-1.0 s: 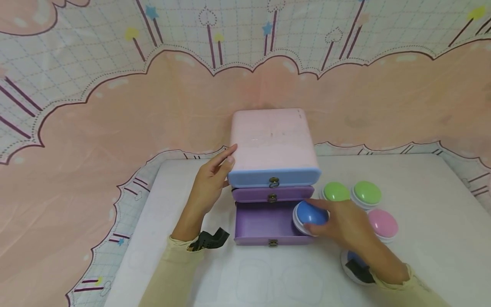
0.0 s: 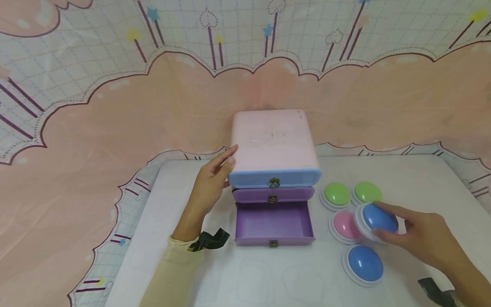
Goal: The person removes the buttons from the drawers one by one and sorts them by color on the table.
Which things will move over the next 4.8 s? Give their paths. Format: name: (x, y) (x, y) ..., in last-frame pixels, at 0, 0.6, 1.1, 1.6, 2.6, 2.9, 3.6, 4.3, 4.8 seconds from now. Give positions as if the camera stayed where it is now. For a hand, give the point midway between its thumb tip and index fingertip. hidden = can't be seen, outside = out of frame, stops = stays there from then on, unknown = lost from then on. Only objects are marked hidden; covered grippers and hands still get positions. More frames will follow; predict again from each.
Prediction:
blue round push button: (377, 221) (407, 245) (412, 259) (409, 261) stops
right hand: (368, 219) (400, 242) (403, 256) (400, 260) (398, 259) (391, 244) (301, 237) (287, 237) (288, 225)

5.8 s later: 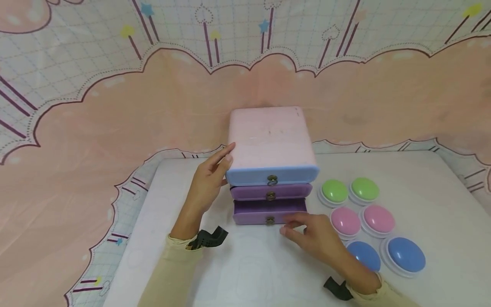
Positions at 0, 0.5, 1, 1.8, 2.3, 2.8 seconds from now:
right hand: (276, 226) (267, 230) (265, 227) (266, 216) (265, 212) (269, 213)

